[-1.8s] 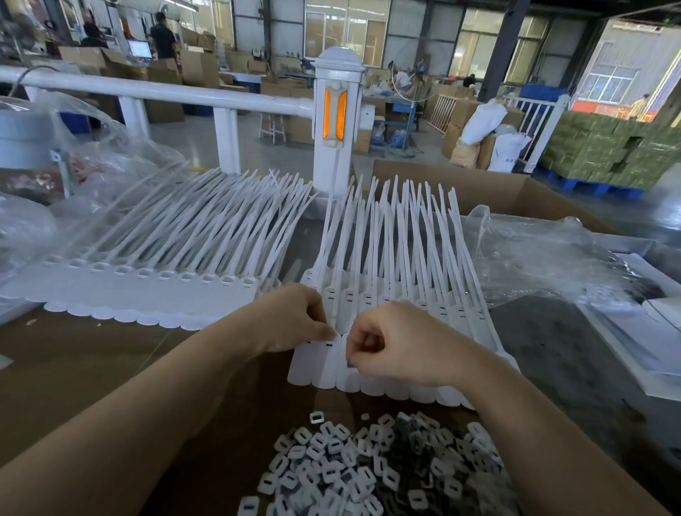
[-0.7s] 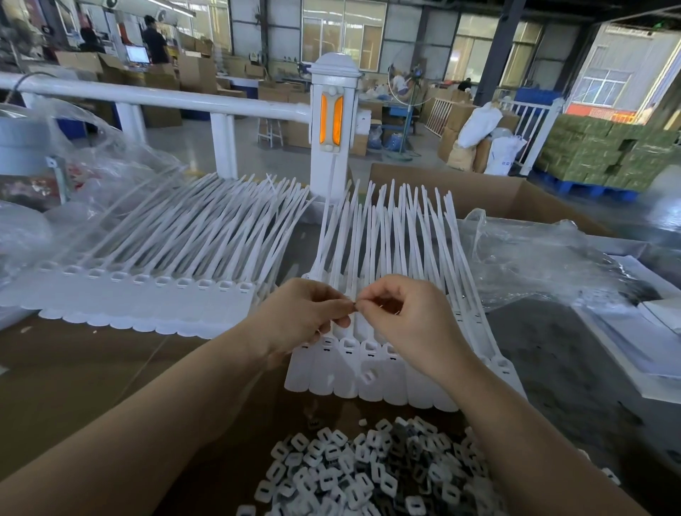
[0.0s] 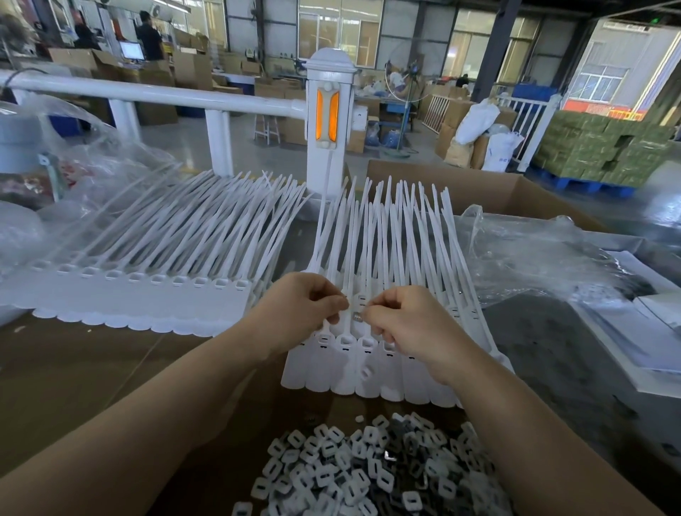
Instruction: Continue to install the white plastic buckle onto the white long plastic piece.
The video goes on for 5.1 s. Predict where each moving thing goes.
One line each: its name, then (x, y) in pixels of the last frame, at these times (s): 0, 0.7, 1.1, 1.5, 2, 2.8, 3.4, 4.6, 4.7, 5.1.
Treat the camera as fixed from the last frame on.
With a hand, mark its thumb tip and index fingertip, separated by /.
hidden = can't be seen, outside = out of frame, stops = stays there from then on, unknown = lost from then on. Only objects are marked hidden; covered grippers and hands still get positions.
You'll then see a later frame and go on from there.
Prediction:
small metal locking clip: (360, 315) (346, 340) (346, 342) hidden hidden hidden hidden hidden hidden hidden
white plastic buckle: (365, 372) (365, 372) (365, 372) (368, 375) (357, 318) (360, 313) (349, 337) stops
left hand: (346, 297)/(348, 304) (339, 328)/(345, 325) (340, 335)/(354, 337) (372, 375)/(384, 373) (353, 322)/(355, 316) (357, 310)/(354, 316) (351, 325)/(346, 331) (354, 335)/(340, 335) (356, 336)/(338, 331) (357, 332)/(347, 328)
right hand: (364, 313)/(360, 321) (348, 334)/(348, 340) (356, 325)/(354, 328) (364, 312)/(361, 320) (358, 312)/(355, 319) (360, 313)/(357, 320) (362, 308)/(360, 310) stops

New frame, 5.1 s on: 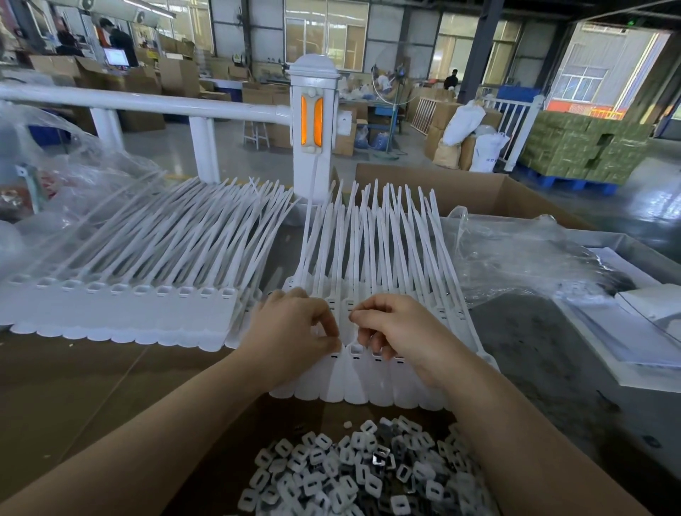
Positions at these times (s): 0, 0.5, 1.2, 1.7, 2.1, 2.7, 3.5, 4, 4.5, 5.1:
small metal locking clip: hidden hidden (355, 314) (351, 318) (351, 325) (358, 327) (353, 328) (349, 325) (358, 316) (357, 337)
left hand: (345, 338)/(335, 334) (394, 442)/(409, 430) (357, 320)/(351, 315) (345, 303)/(345, 310) (349, 338)/(351, 328) (353, 331)/(353, 331) (347, 329)/(347, 339) (353, 329)/(355, 343) (349, 323)/(349, 330) (341, 341)/(344, 336)
right hand: (352, 314)/(349, 318) (352, 313)/(350, 320) (354, 312)/(350, 316) (353, 319)/(349, 322) (352, 324)/(352, 327) (354, 326)/(354, 330) (356, 334)/(353, 328) (347, 323)/(347, 324) (360, 309)/(355, 316) (360, 335)/(358, 337)

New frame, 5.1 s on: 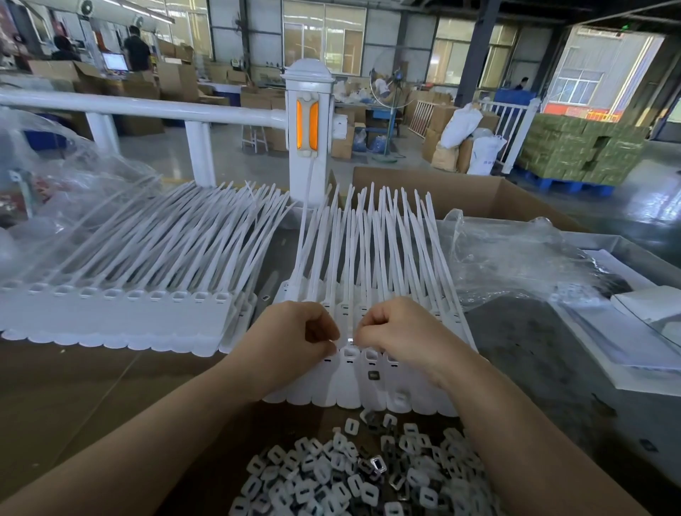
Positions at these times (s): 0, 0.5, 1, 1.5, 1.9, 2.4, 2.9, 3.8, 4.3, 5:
small metal locking clip: (351, 340) (348, 350) (349, 354) (349, 353) hidden hidden hidden hidden hidden hidden
white plastic buckle: (401, 399) (401, 399) (401, 399) (401, 399) (404, 400) (381, 343) (353, 332) (350, 349) (351, 354) hidden
left hand: (335, 345)/(338, 340) (335, 347)/(349, 346) (342, 346)/(361, 344) (341, 349)/(354, 349) (411, 391)/(418, 392) (377, 344)/(382, 345) (351, 328)/(351, 314) (340, 344)/(355, 343) (338, 364)/(366, 353) (382, 363)/(387, 366)
right hand: (354, 339)/(352, 341) (347, 352)/(351, 349) (350, 342)/(350, 340) (361, 333)/(357, 335) (360, 331)/(359, 337) (369, 326)/(358, 331) (353, 332)/(354, 334) (352, 349)/(354, 346) (358, 321)/(357, 330) (360, 321)/(358, 331)

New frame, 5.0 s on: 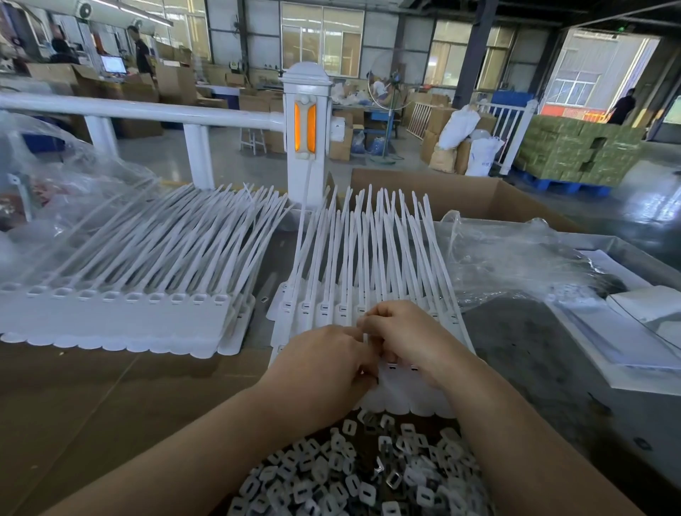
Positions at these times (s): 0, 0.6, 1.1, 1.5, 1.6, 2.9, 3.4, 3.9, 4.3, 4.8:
small metal locking clip: hidden hidden hidden hidden hidden (344, 324) (337, 323) (344, 317) (348, 319) (370, 335)
left hand: (379, 365)/(385, 368) (372, 379)/(369, 369) (381, 425)/(388, 412) (381, 425)/(380, 427) (380, 425)/(379, 428) (343, 322)/(341, 323) (337, 323)/(338, 323) (340, 318)/(339, 309) (342, 319)/(332, 300) (350, 353)/(351, 338)
right hand: (358, 323)/(356, 333) (359, 324)/(357, 335) (359, 324)/(359, 335) (357, 324)/(357, 335) (357, 324)/(357, 335) (357, 322)/(353, 325) (335, 329)/(336, 323) (346, 311)/(344, 321) (353, 311)/(348, 317) (368, 331)/(369, 337)

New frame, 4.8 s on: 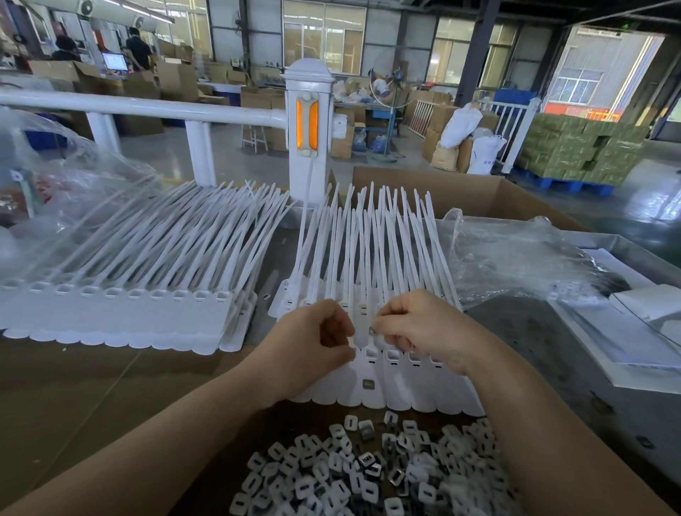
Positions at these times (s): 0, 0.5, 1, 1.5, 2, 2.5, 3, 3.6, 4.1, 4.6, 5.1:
small metal locking clip: (372, 331) (370, 353) (372, 353) (373, 353) (373, 353) (373, 353) hidden hidden hidden hidden hidden
white plastic buckle: (337, 431) (337, 431) (337, 431) (342, 433) (356, 319) (358, 323) (372, 350) stops
left hand: (353, 349)/(354, 334) (352, 356)/(353, 350) (350, 361)/(355, 354) (344, 440)/(359, 427) (352, 322)/(354, 324) (353, 322)/(357, 323) (349, 350)/(356, 351) (355, 348)/(383, 339) (353, 356)/(389, 342) (376, 402)/(388, 376) (366, 401)/(368, 406)
right hand: (371, 327)/(372, 333) (363, 348)/(370, 350) (366, 348)/(375, 346) (366, 340)/(376, 342) (362, 320)/(363, 322) (358, 322)/(360, 328) (370, 342)/(377, 353) (378, 335)/(379, 341) (376, 325)/(376, 338) stops

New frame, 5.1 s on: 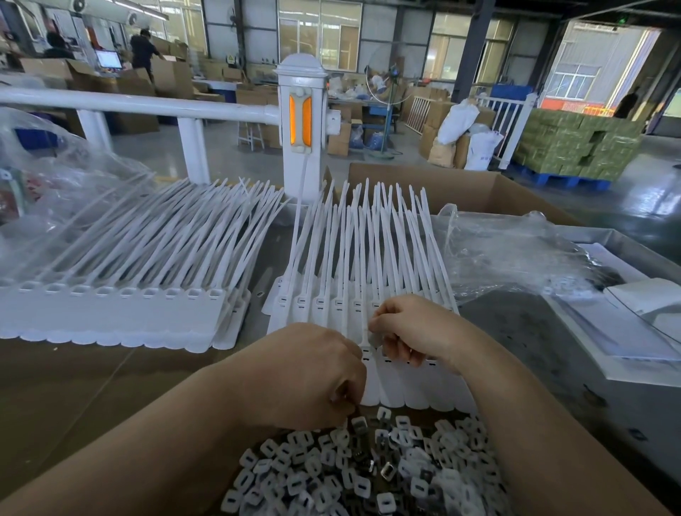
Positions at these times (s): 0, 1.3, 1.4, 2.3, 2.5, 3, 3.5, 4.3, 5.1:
small metal locking clip: hidden (361, 350) (352, 326) (349, 328) (365, 324) (365, 343) (361, 346) hidden hidden
left hand: (357, 398)/(360, 402) (364, 360)/(364, 347) (354, 332)/(344, 317) (340, 317)/(335, 305) (368, 363)/(364, 336) (345, 347)/(333, 331) (350, 353)/(360, 337) (356, 360)/(373, 346) (362, 353)/(364, 355)
right hand: (368, 321)/(369, 334) (365, 321)/(363, 329) (357, 319)/(356, 322) (353, 327)/(349, 336) (369, 324)/(369, 333) (373, 341)/(372, 348) (362, 346)/(364, 350) (367, 333)/(365, 334) (369, 328)/(366, 332)

